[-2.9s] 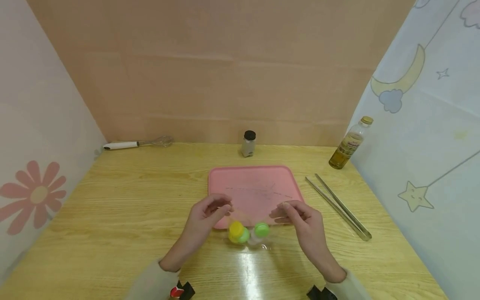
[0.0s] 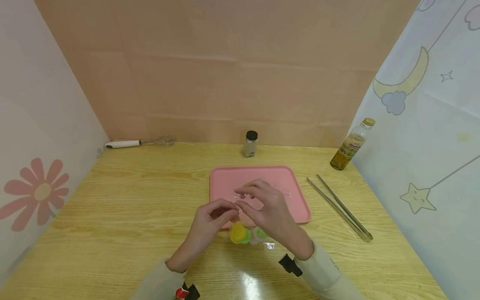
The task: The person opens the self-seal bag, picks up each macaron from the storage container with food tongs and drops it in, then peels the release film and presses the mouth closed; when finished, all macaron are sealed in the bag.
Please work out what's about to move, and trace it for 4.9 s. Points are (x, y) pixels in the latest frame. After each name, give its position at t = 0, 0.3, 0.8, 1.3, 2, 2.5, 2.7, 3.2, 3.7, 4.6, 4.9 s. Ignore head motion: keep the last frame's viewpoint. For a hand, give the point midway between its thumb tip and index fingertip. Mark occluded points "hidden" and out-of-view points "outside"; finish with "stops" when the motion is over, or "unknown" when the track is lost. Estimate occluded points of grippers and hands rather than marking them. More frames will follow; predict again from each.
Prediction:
thin release film strip: hidden hidden hidden hidden hidden (263, 194) (260, 194) (265, 193) (274, 192) (296, 176) (310, 173)
right hand: (239, 200) (239, 201) (240, 202) (241, 201) (243, 201) (245, 195) (249, 190) (266, 181) (285, 170) (315, 148) (323, 144)

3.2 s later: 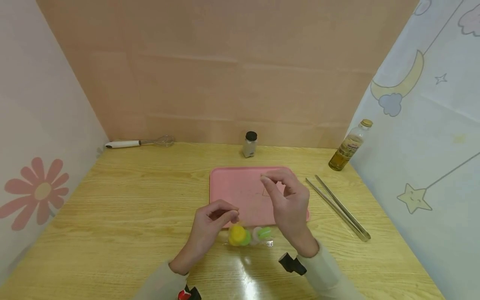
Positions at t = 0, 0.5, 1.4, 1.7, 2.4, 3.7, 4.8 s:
thin release film strip: (265, 192) (274, 191) (296, 175) (309, 172) (309, 200) (313, 209) hidden
right hand: (266, 180) (285, 170) (314, 148) (322, 144) (311, 188) (316, 202) (278, 206)

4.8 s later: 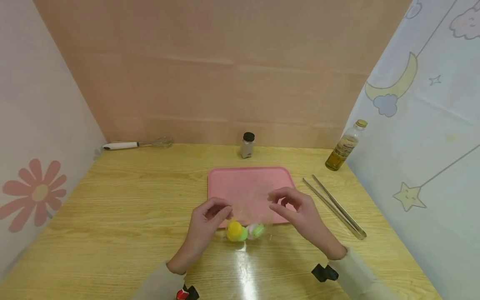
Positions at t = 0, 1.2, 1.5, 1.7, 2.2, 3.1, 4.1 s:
left hand: (234, 210) (226, 200) (227, 199) (227, 198) (226, 203) stops
right hand: (275, 205) (284, 199) (284, 198) (285, 200) (287, 205) (289, 203) (285, 203)

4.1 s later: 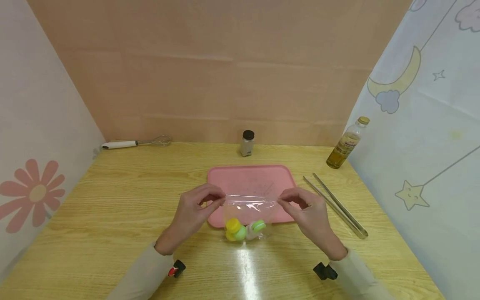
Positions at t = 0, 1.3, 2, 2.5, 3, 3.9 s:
clear self-seal bag with macarons: (248, 217) (247, 221) (247, 220) (247, 220) (223, 206) (179, 207)
left hand: (227, 202) (252, 209) (234, 212) (228, 211) (198, 192) (158, 184)
right hand: (284, 203) (257, 209) (275, 213) (280, 211) (253, 192) (203, 185)

